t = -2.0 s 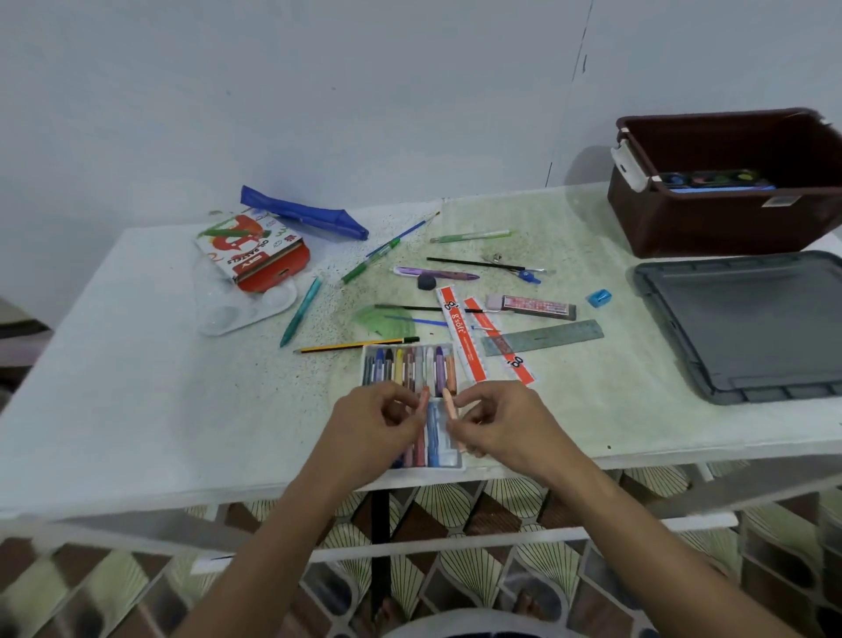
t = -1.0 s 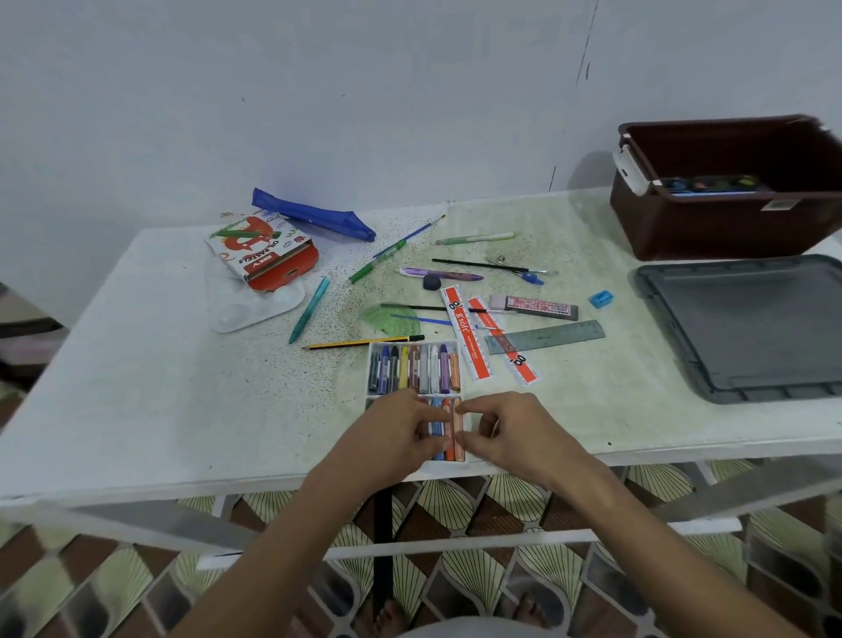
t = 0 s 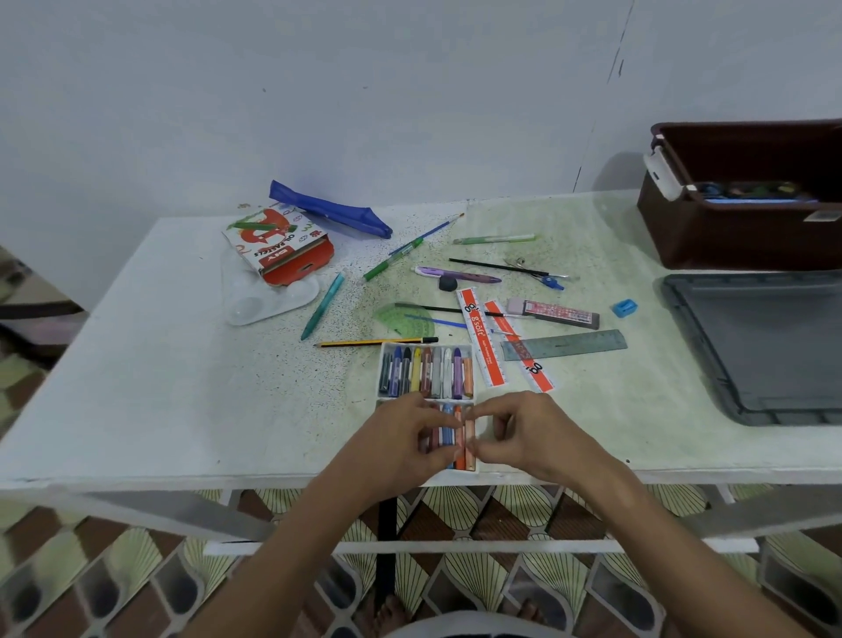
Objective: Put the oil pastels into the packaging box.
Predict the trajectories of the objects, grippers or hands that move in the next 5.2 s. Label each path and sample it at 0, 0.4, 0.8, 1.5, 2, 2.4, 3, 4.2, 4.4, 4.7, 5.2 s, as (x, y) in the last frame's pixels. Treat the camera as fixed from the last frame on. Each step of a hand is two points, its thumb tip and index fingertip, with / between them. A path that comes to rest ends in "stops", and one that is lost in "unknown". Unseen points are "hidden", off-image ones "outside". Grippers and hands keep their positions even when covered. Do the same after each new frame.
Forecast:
orange oil pastel: (459, 438) (398, 408) (398, 408) (398, 408) (398, 408) (398, 408) (398, 408) (398, 408) (398, 408) (398, 408) hidden
peach oil pastel: (470, 438) (407, 410) (407, 410) (407, 410) (407, 410) (407, 410) (407, 410) (407, 410) (407, 410) (407, 410) hidden
white tray of oil pastels: (425, 400) (423, 397) (380, 381) (377, 369) (375, 371) (371, 380) (371, 380) (424, 383) (410, 363) (418, 360) (434, 391)
oil pastel packaging box: (278, 241) (278, 241) (278, 241) (273, 237) (289, 250) (395, 305) (438, 355) (573, 362) (571, 364) (563, 365) (561, 395)
left hand: (467, 445)/(468, 413) (440, 422)/(441, 402) (349, 322)/(347, 312) (272, 266)/(267, 257) (273, 261)/(266, 266) (352, 309)/(350, 302) (389, 339)/(402, 332) (390, 422)/(461, 340) (411, 410)/(438, 314) (428, 406)/(450, 306) (449, 437)/(455, 334)
right hand: (469, 444)/(457, 417) (449, 419)/(451, 394) (391, 398)/(421, 340) (393, 382)/(417, 326) (391, 383)/(417, 326) (429, 342)/(466, 276) (482, 394)/(424, 291) (555, 414)/(533, 301) (552, 416)/(539, 301) (536, 419)/(529, 305) (530, 448)/(514, 334)

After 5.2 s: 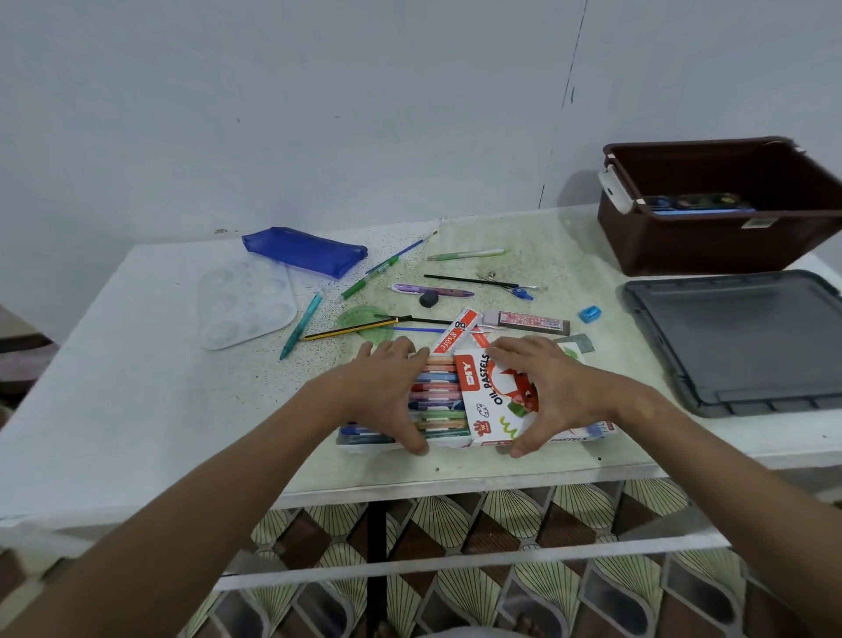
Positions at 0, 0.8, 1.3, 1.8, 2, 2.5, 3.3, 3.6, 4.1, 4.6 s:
white tray of oil pastels: (410, 400) (418, 422) (439, 422) (448, 418) (447, 415) (428, 415) hidden hidden hidden hidden
oil pastel packaging box: (529, 396) (521, 416) (516, 418) (505, 411) (504, 409) (487, 404) (450, 327) (453, 312) (448, 308) (451, 299)
left hand: (429, 446)/(432, 346) (433, 471)/(419, 353) (437, 479)/(401, 353) (474, 475)/(449, 353) (473, 470)/(449, 355) (443, 454)/(438, 424) (409, 325)/(394, 255) (412, 302)/(427, 249) (399, 296)/(399, 263) (418, 306)/(416, 274)
right hand: (506, 451)/(487, 342) (503, 471)/(497, 364) (504, 479)/(489, 363) (493, 464)/(488, 360) (492, 462)/(489, 361) (471, 454)/(478, 361) (465, 327)/(505, 272) (486, 302)/(502, 252) (481, 305)/(480, 269) (482, 312)/(494, 282)

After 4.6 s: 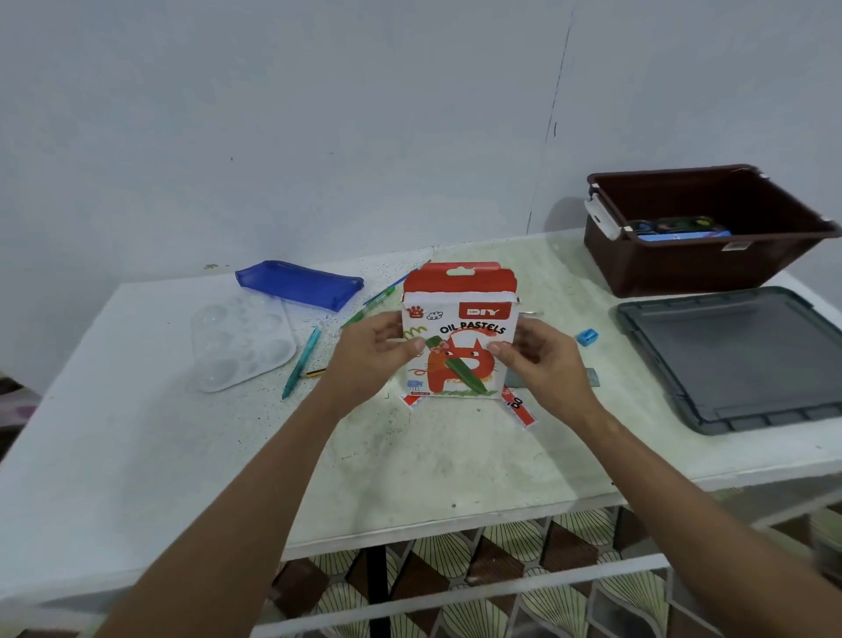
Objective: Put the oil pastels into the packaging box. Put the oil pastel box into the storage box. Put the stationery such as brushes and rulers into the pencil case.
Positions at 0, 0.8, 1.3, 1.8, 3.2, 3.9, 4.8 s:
oil pastel packaging box: (458, 333) (697, 128) (695, 187) (672, 234) hidden hidden (681, 222)
blue mesh pencil case: (300, 285) (300, 285) (300, 285) (300, 285) (300, 285) (298, 283) (439, 318)
left hand: (426, 342)/(422, 309) (656, 143)/(590, 79) (669, 215)/(660, 144) (649, 252)/(633, 210) (290, 317)/(273, 306) (285, 274)/(264, 284) (420, 288)/(414, 296)
right hand: (490, 345)/(498, 313) (772, 151)/(787, 101) (746, 230)/(735, 153) (726, 254)/(693, 212) (343, 305)/(338, 288) (309, 303)/(325, 259) (450, 296)/(436, 285)

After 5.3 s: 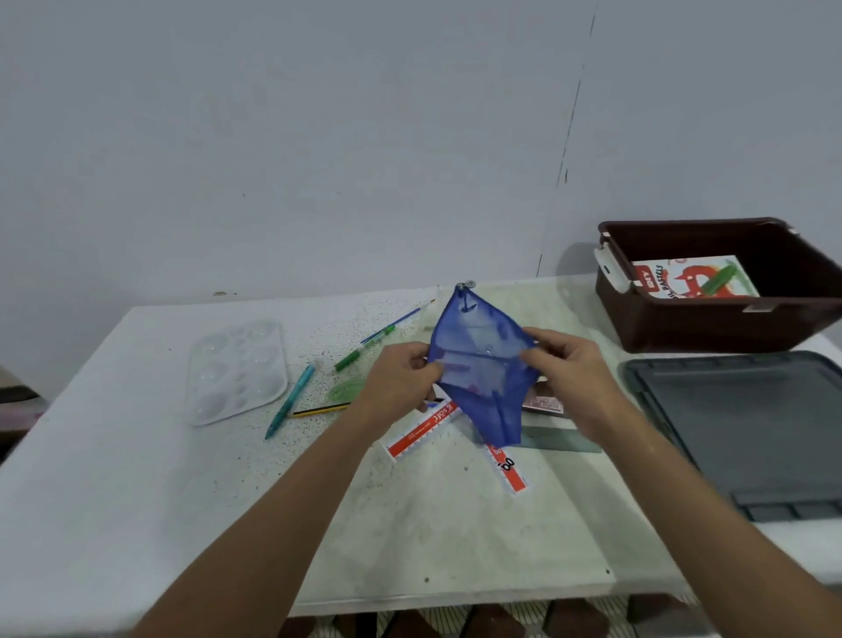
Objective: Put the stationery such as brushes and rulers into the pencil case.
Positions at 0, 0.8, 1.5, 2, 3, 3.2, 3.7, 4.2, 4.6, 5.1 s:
blue mesh pencil case: (482, 364) (606, 429) (596, 426) (589, 425) stops
grey-green ruler: (549, 438) (522, 435) (542, 401) (590, 414) hidden hidden hidden hidden hidden hidden
red and white ruler: (424, 428) (424, 428) (424, 428) (424, 428) (517, 385) (559, 393) (587, 417) stops
red and white ruler: (501, 460) (501, 460) (501, 460) (501, 460) (501, 460) (501, 460) (494, 449) (484, 460) (486, 416) (491, 412)
left hand: (438, 364)/(447, 358) (509, 438)/(505, 419) (524, 411)/(520, 408) (538, 409)/(548, 411) (535, 363)/(528, 381) (572, 372)/(560, 378) (491, 425)/(468, 425) (501, 445)/(477, 413) (480, 451)/(471, 415) (485, 405)/(486, 391)
right hand: (522, 354)/(513, 333) (639, 420)/(629, 394) (604, 404)/(607, 374) (599, 399)/(594, 379) (593, 401)/(594, 377) (592, 403)/(594, 377) (587, 398)/(591, 377) (584, 399)/(590, 377) (584, 400)/(587, 377) (592, 397)/(595, 376)

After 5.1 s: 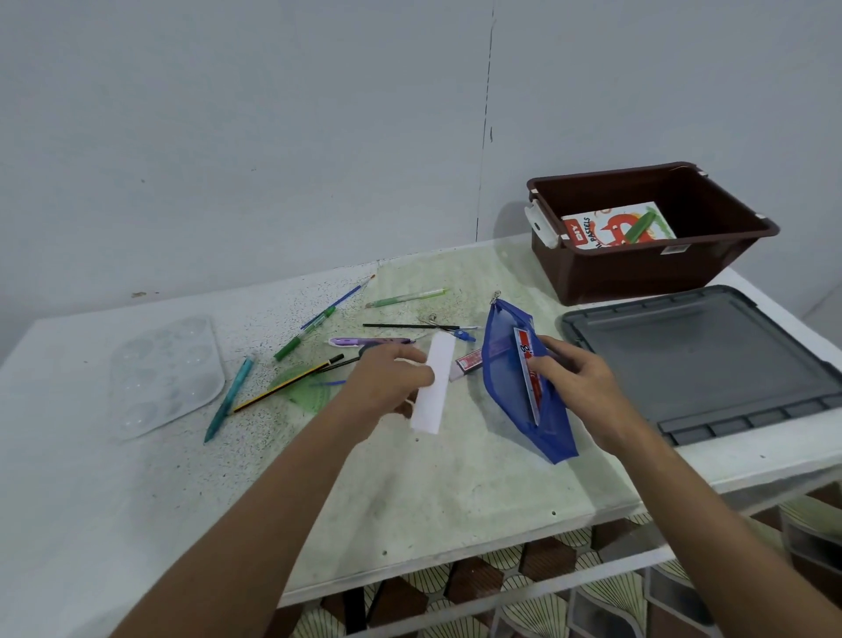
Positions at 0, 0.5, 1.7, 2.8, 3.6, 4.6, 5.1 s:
blue mesh pencil case: (526, 381) (540, 378) (546, 375) (560, 376) (518, 359) (512, 353) (511, 354)
red and white ruler: (433, 381) (541, 370) (513, 330) stops
pink pencil lead case: (468, 362) hidden (536, 327) (517, 343) stops
small blue sharpener: hidden hidden hidden (526, 323) (518, 306) stops
metal and blue drawing compass: (450, 330) (450, 330) (450, 330) (450, 330) (450, 330) (446, 337) (456, 281)
left hand: (427, 376)/(428, 361) (536, 344)/(529, 341) (516, 350)/(515, 339) (515, 343)/(507, 325) (439, 328)/(439, 305) (420, 332)/(431, 332) (436, 295)/(430, 301)
right hand: (529, 353)/(532, 333) (556, 356)/(555, 333) (568, 355)/(567, 329) (586, 358)/(580, 332) (538, 338)/(539, 314) (524, 334)/(530, 307) (522, 333)/(528, 307)

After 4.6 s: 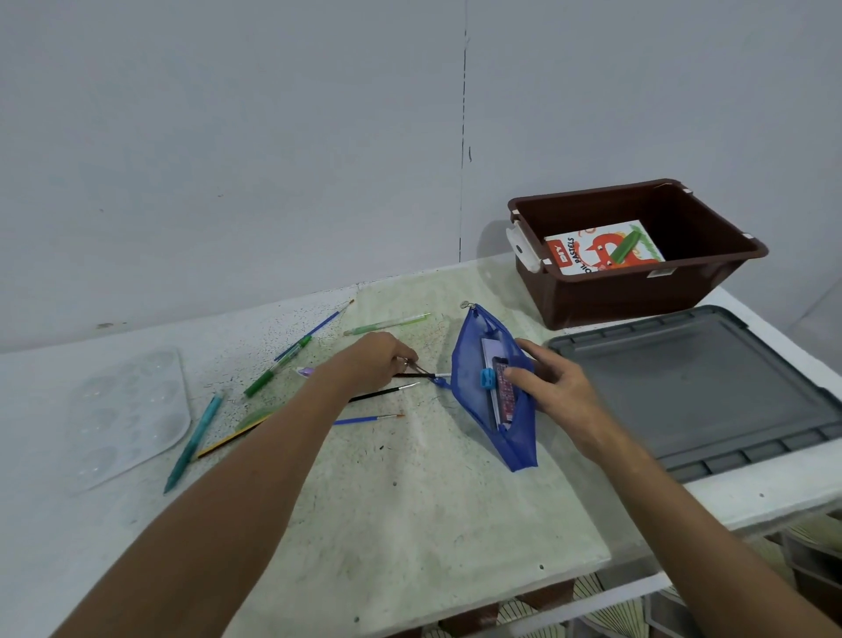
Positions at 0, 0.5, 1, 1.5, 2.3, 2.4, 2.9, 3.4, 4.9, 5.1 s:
blue mesh pencil case: (495, 387) (493, 388) (483, 383) (485, 379) (478, 389) (477, 390) (443, 387) (435, 386) stops
metal and blue drawing compass: (424, 372) (428, 320) (477, 363) (464, 370) stops
pale green pen: (387, 324) (387, 324) (387, 324) (394, 323) (454, 369) (466, 383) (418, 383) stops
dark green pen: (276, 368) (276, 368) (276, 368) (276, 368) (276, 368) (276, 368) (288, 355) (291, 357) (427, 380) (427, 380)
purple pen: (309, 372) (309, 372) (309, 372) (309, 372) (309, 372) (309, 372) (309, 372) (309, 372) (319, 387) (327, 386)
left hand: (400, 362)/(412, 362) (413, 326)/(408, 332) (464, 351)/(457, 365) (380, 331)/(375, 316) (463, 372)/(450, 383) (469, 369)/(458, 382) (291, 359)/(286, 350) (272, 382)/(274, 383) (313, 384)/(330, 372) (320, 376)/(327, 374)
right hand: (507, 367)/(513, 337) (504, 367)/(510, 337) (497, 356)/(502, 326) (498, 360)/(502, 321) (493, 372)/(491, 334) (489, 371)/(488, 335) (457, 360)/(457, 329) (447, 360)/(448, 331) (449, 364)/(453, 332) (452, 364)/(455, 332)

